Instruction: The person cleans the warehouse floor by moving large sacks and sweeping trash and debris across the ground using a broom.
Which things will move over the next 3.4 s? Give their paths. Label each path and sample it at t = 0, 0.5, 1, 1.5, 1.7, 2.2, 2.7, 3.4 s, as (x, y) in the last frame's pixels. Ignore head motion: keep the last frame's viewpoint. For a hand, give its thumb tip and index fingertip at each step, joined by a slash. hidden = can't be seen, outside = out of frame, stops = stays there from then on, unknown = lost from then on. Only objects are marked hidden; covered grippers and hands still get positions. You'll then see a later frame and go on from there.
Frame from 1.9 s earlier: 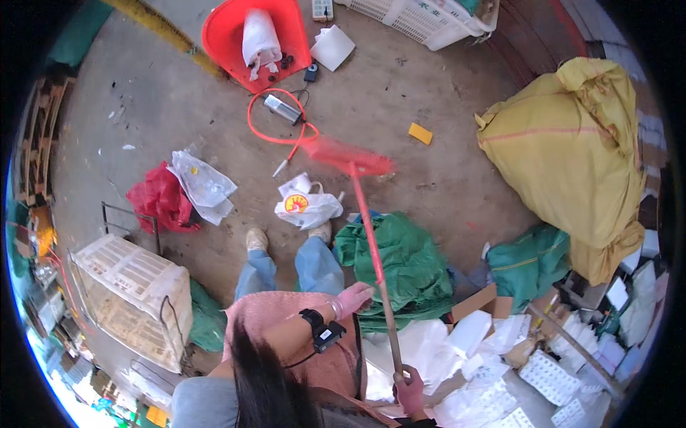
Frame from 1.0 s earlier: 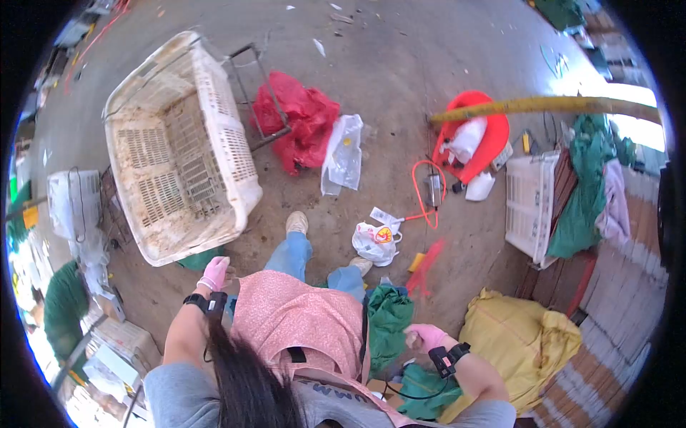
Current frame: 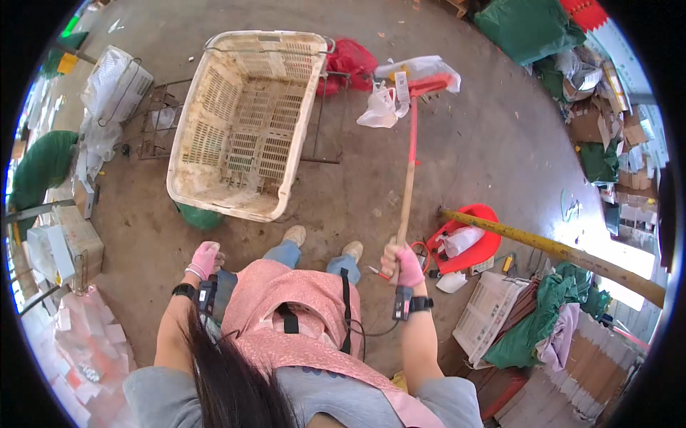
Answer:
red broom with wooden handle: (413, 150) (447, 204) (436, 180) (467, 56) (516, 105) (552, 188) (515, 104) outside
white printed plastic bag: (378, 109) (436, 152) (402, 118) (363, 73) stops
red plastic bag: (349, 64) (311, 31) stops
clear plastic bag: (423, 71) (409, 59) stops
yellow foam sleeve: (387, 28) outside stops
white paper label: (402, 88) (407, 137) (442, 86) hidden hidden hidden hidden hidden
left hand: (216, 244)/(217, 244) (353, 246)/(348, 243) (298, 190)/(294, 193) (350, 98)/(349, 99) (341, 116)/(334, 120) (428, 112)/(423, 118) (380, 79)/(376, 86) (371, 64)/(367, 71)
right hand: (391, 246)/(392, 245) (427, 342)/(433, 340) (466, 257)/(467, 260) (516, 121)/(519, 126) (582, 164)/(585, 166) (577, 208)/(577, 208) (543, 108)/(542, 112) (480, 14)/(482, 14)

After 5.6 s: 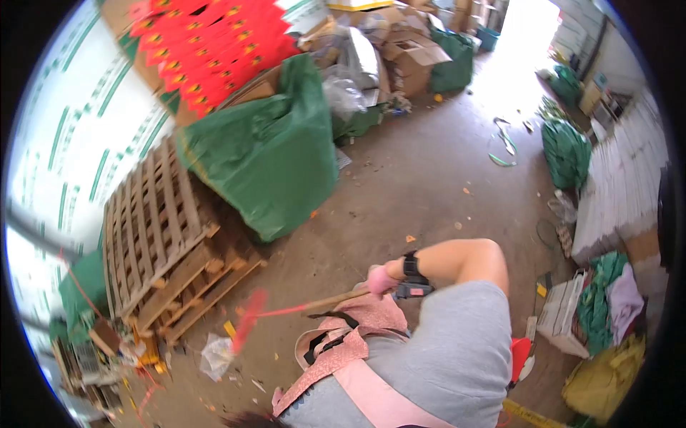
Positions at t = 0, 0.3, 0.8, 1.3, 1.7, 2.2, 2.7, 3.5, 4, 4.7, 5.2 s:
red broom with wooden handle: (295, 309) (413, 220) (419, 143) (399, 189) (399, 207) (384, 166) (291, 304) (520, 216) (551, 237) (519, 103) (523, 102)
left hand: (282, 390)/(284, 390) (282, 323)/(282, 323) (326, 203)/(326, 204) (304, 328)/(303, 334) (337, 177)/(336, 178) (311, 303)/(312, 308) (292, 324)/(298, 326) (497, 235)/(495, 236) (395, 267)/(392, 266) (446, 167)/(445, 165) (485, 153)/(484, 156)
right hand: (386, 298)/(384, 297) (465, 261)/(469, 266) (425, 174)/(430, 180) (445, 234)/(445, 224) (466, 253)/(469, 260) (375, 222)/(375, 224) (313, 316)/(322, 311) (550, 298)/(549, 296) (539, 260)/(536, 261) (543, 140)/(545, 142) (526, 120)/(527, 122)

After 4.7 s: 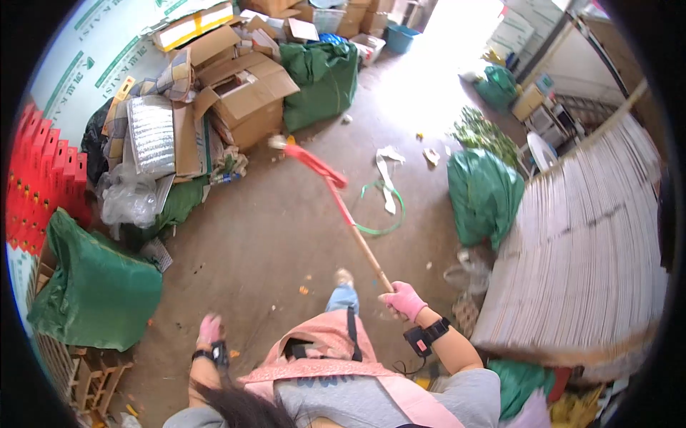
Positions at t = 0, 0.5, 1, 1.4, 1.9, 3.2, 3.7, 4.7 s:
red broom with wooden handle: (345, 212) (408, 147) (396, 189) (345, 300) outside outside hidden outside
long white strip: (385, 177) (385, 177) (383, 206) (341, 289) outside hidden hidden outside
green plastic strap: (381, 229) (381, 229) (367, 232) (327, 318) outside outside hidden hidden
left hand: (220, 325)/(219, 319) (278, 301)/(278, 303) (299, 409)/(302, 407) outside outside outside unknown
right hand: (381, 298)/(387, 298) (407, 180)/(410, 182) (424, 216)/(426, 212) (348, 299)/(349, 293) outside outside unknown

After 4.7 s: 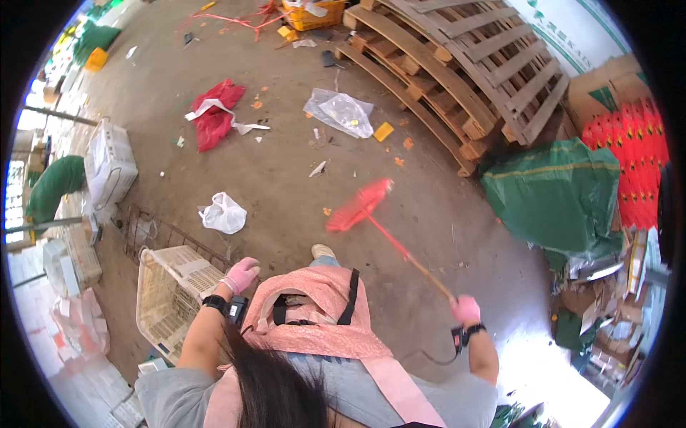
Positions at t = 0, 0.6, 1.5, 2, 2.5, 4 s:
red broom with wooden handle: (394, 243) (256, 110) (369, 125) (323, 80) (325, 76) (257, 48)
clear plastic bag: (340, 112) (340, 112) (313, 91) (228, 45) stops
yellow foam sleeve: (383, 132) (383, 132) (336, 107) (192, 75) stops
left hand: (257, 270)/(256, 265) (253, 177)/(245, 154) (409, 123)/(410, 125) (361, 66)/(363, 67) (351, 54)/(351, 55) (270, 19)/(273, 20)
right hand: (449, 298)/(457, 302) (310, 129)/(319, 118) (449, 116)/(451, 119) (405, 50)/(404, 55) (379, 35)/(377, 36) outside

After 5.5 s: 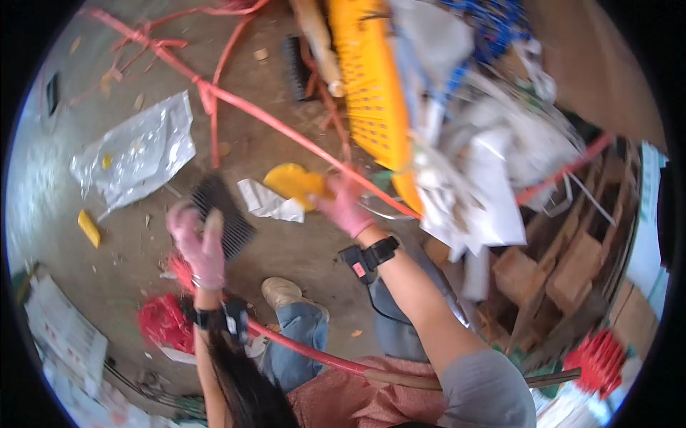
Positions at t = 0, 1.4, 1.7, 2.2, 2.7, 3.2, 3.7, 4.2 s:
black foam sleeve: (222, 214) (366, 373) (314, 309) (353, 358) (377, 354) (383, 349) (348, 365) outside
yellow foam sleeve: (295, 184) (428, 331) (385, 298) (448, 321) (464, 295) (473, 297) (452, 362) outside
black foam sleeve: hidden (433, 183) (428, 248) (482, 313) (490, 285) (499, 287) (489, 365) (509, 421)
black and yellow foam sleeves: hidden hidden hidden (515, 130) (509, 119) (506, 139) (486, 295) (514, 320)
left hand: (220, 217)/(208, 207) (451, 356)/(438, 334) (405, 312)/(404, 300) (473, 331)/(461, 321) (494, 308)/(479, 296) (501, 311)/(486, 297) (477, 387)/(463, 364) outside/(495, 427)
right hand: (316, 194)/(328, 180) (422, 195)/(426, 188) (425, 270)/(418, 271) (463, 224)/(457, 223) (487, 122)/(504, 123) (485, 142)/(487, 145) (464, 301)/(454, 292) (495, 310)/(490, 302)

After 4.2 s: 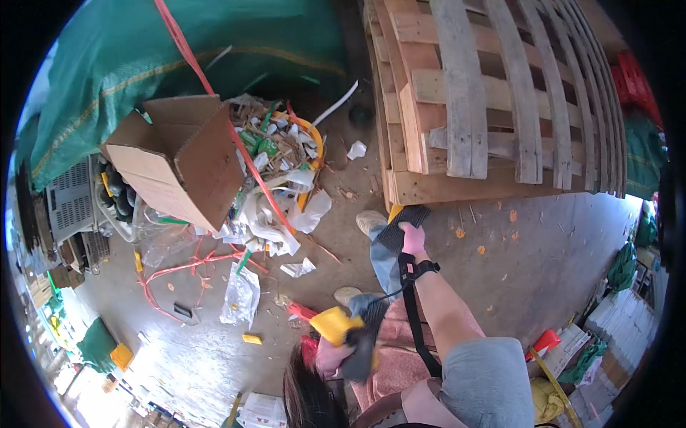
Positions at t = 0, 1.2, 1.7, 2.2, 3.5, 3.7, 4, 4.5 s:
red broom with wooden handle: (305, 315) (305, 315) (303, 327) (289, 323) (292, 376) (291, 327) (305, 319) (401, 247)
black foam sleeve: (359, 353) (271, 375) (172, 318) (95, 221) hidden hidden hidden hidden
yellow foam sleeve: (336, 324) (254, 360) (148, 298) (94, 233) hidden hidden hidden hidden
black foam sleeve: (373, 319) (271, 375) (172, 318) (95, 221) hidden hidden hidden hidden
black and yellow foam sleeves: (403, 225) (246, 384) (149, 328) (83, 233) hidden hidden hidden hidden
left hand: (352, 342)/(349, 323) (303, 402)/(274, 378) (270, 417)/(243, 391) (213, 390)/(212, 386) outside outside (314, 411)/(314, 403) (520, 341)/(512, 336)
right hand: (398, 225)/(400, 219) (269, 373)/(262, 357) (170, 320)/(170, 309) (98, 237)/(101, 204) outside outside outside (581, 385)/(588, 377)

